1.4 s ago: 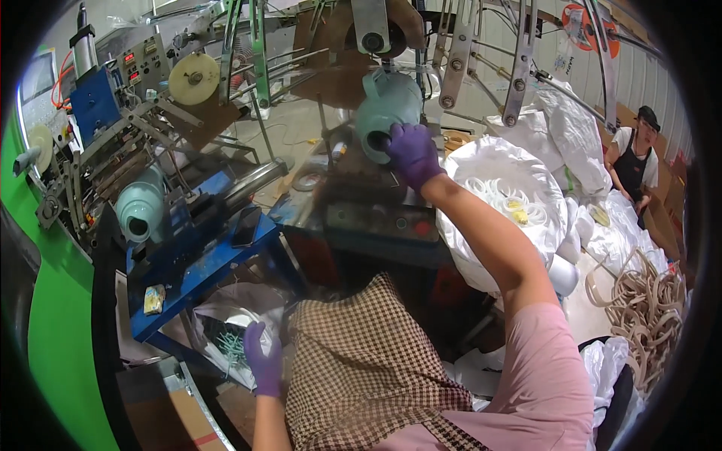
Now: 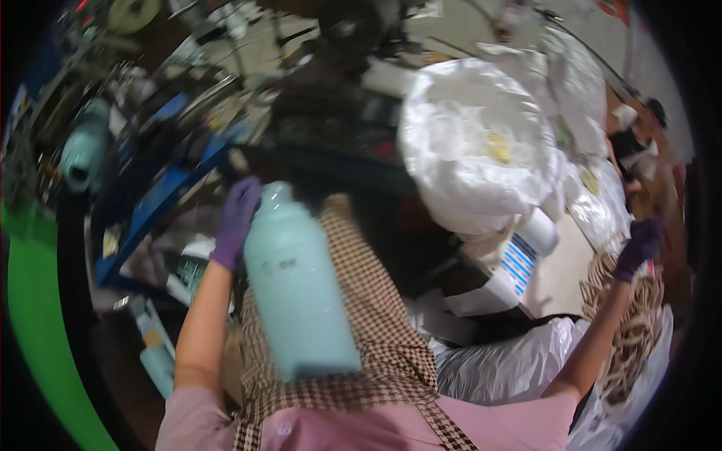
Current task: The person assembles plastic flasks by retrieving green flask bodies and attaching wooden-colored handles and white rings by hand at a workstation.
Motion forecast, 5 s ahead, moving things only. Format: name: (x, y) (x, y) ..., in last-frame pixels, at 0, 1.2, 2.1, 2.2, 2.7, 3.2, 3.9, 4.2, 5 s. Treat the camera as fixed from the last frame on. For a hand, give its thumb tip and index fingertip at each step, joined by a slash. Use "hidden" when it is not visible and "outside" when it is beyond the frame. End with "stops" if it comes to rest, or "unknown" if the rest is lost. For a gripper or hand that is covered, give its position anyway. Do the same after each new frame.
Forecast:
green plastic flask body: (298, 288) (258, 260) (195, 263) (189, 261) (273, 269) (309, 281) (313, 281) (314, 285) (633, 228)
wood-colored curved handle: hidden (235, 157) (145, 180) (158, 176) (252, 140) (323, 327) (332, 331) (334, 333) (624, 264)
left hand: (256, 198)/(260, 184) (245, 208)/(244, 181) (241, 234)/(238, 173) (249, 248)/(242, 183) (235, 236)/(242, 211) (266, 285)/(243, 253) (272, 280)/(249, 241) (270, 288)/(253, 243) (269, 276)/(255, 242)
right hand: (635, 218)/(639, 206) (306, 184)/(294, 164) (322, 204)/(311, 175) (327, 215)/(315, 189) (311, 185)/(283, 186) (289, 194)/(271, 189) (306, 177)/(285, 181) (290, 187)/(275, 189) (580, 263)/(583, 249)

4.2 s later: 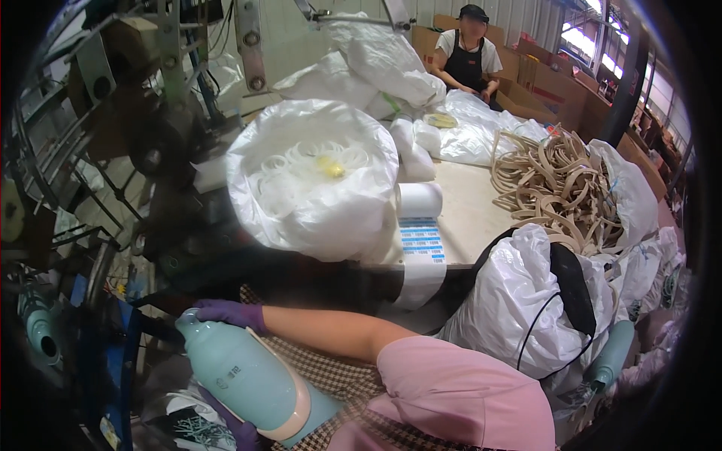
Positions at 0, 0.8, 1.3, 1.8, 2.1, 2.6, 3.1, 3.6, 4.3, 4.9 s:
green plastic flask body: (255, 381) (497, 127) (518, 90) stops
wood-colored curved handle: (301, 406) (512, 160) (521, 99) stops
left hand: (237, 401)/(201, 375) (237, 391)/(208, 372) (238, 383)/(208, 366) (235, 380)/(206, 367) (234, 380)/(206, 367) (236, 380)/(212, 367) (237, 379)/(212, 365) (232, 380)/(208, 365) stops
right hand: (194, 315)/(187, 322) (477, 191)/(472, 178) (265, 348)/(240, 330) (245, 360)/(224, 337) (245, 360)/(224, 337) (243, 359)/(223, 338) (244, 360)/(224, 339) (246, 360)/(226, 338) (246, 357)/(226, 335) (249, 353)/(230, 332)

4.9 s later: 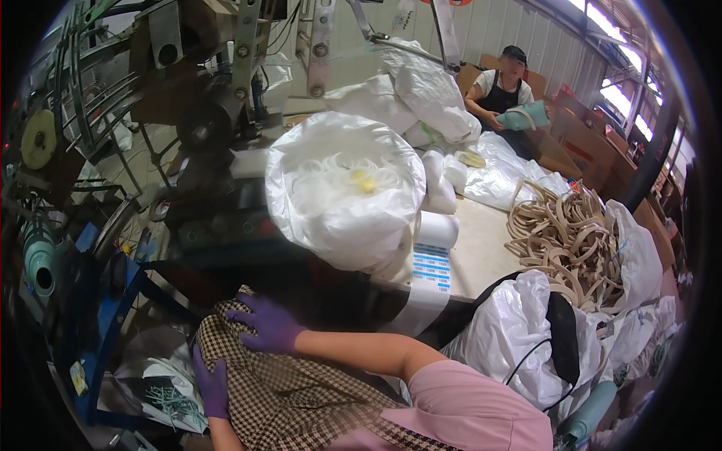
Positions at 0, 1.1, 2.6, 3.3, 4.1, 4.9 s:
green plastic flask body: hidden hidden hidden outside (208, 362) (173, 403)
thin green plastic sprue: hidden hidden outside outside outside (170, 410)
right hand: (245, 337)/(231, 313) (243, 337)/(229, 314) (262, 314)/(250, 292) (270, 311)/(260, 288) (247, 266)/(239, 253) (222, 396)/(195, 382)

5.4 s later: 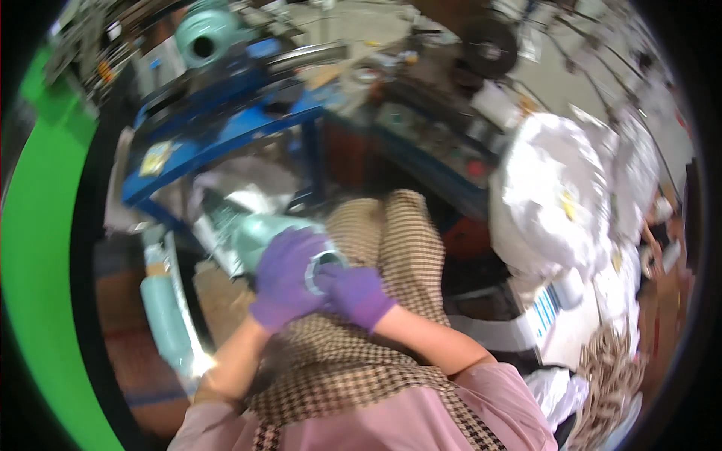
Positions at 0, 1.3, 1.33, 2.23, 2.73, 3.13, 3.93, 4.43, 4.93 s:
green plastic flask body: (282, 245) (265, 253) (266, 255) (281, 238) (379, 220) (375, 243) (390, 245) (369, 245) (211, 222)
thin green plastic sprue: (326, 271) (212, 242) (210, 241) hidden hidden hidden hidden hidden hidden
small blue and white sticker: hidden hidden hidden hidden hidden (538, 332) (461, 222) (412, 195) hidden
left hand: (333, 273)/(327, 246) (305, 281)/(284, 237) (305, 281)/(286, 236) (337, 290)/(333, 249) (338, 334)/(358, 331) (337, 347)/(354, 340) (368, 336)/(393, 336) (360, 338)/(392, 338) (240, 315)/(219, 286)
right hand: (325, 300)/(314, 279) (436, 289)/(445, 280) (435, 284)/(446, 275) (327, 296)/(319, 289) (531, 322)/(540, 313) (530, 336)/(541, 330) (475, 222)/(471, 216) (415, 193)/(423, 161) (260, 123)/(255, 78)

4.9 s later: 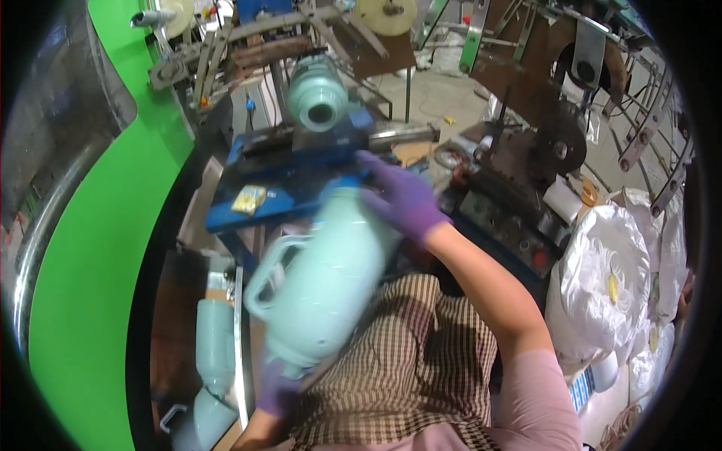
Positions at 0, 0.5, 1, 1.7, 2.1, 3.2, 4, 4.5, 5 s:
green plastic flask body: (317, 94) (406, 203) (476, 357) (436, 329) (504, 160) (558, 141) stops
green plastic flask body: (327, 280) (246, 197) (323, 85) (320, 97) stops
left hand: (306, 360)/(291, 331) (227, 270)/(200, 242) (320, 125)/(336, 90) (405, 271)/(429, 223) (447, 204)/(431, 173) (410, 249)/(416, 238) (449, 293)/(454, 285) (479, 312)/(486, 276) (494, 337)/(511, 313)
right hand: (366, 198)/(366, 155) (455, 272)/(476, 251) (533, 345)/(540, 328) (522, 323)/(560, 284) (456, 344)/(458, 333) (613, 395)/(623, 382) unknown

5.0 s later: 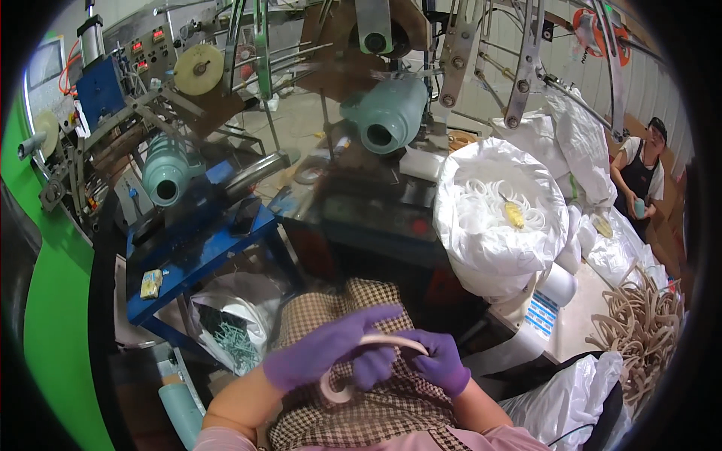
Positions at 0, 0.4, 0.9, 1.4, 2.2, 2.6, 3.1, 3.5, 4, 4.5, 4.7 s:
green plastic flask body: (390, 113) (391, 111) (302, 288) (326, 345) (337, 342) (333, 333) (337, 334) (340, 338) (611, 247) hidden hidden
wood-colored curved handle: (367, 341) (530, 267) (543, 207) (316, 228) (353, 240) (310, 214) (316, 226) (348, 409) (621, 266) hidden hidden
left hand: (368, 324)/(384, 294) (403, 155)/(378, 136) (243, 236)/(251, 225) (289, 268)/(300, 262) (313, 308)/(316, 273) (266, 274)/(295, 246) (281, 266)/(299, 249) (274, 354)/(282, 345) (250, 343)/(257, 335) (236, 441)/(238, 438) outside
right hand: (406, 348)/(402, 337) (502, 323)/(501, 311) (512, 298)/(516, 288) (357, 252)/(341, 252) (371, 281)/(360, 264) (366, 282)/(356, 248) (347, 250)/(336, 249) (327, 259)/(320, 260) (606, 290)/(608, 275) (499, 234)/(496, 219) (454, 263)/(448, 247)

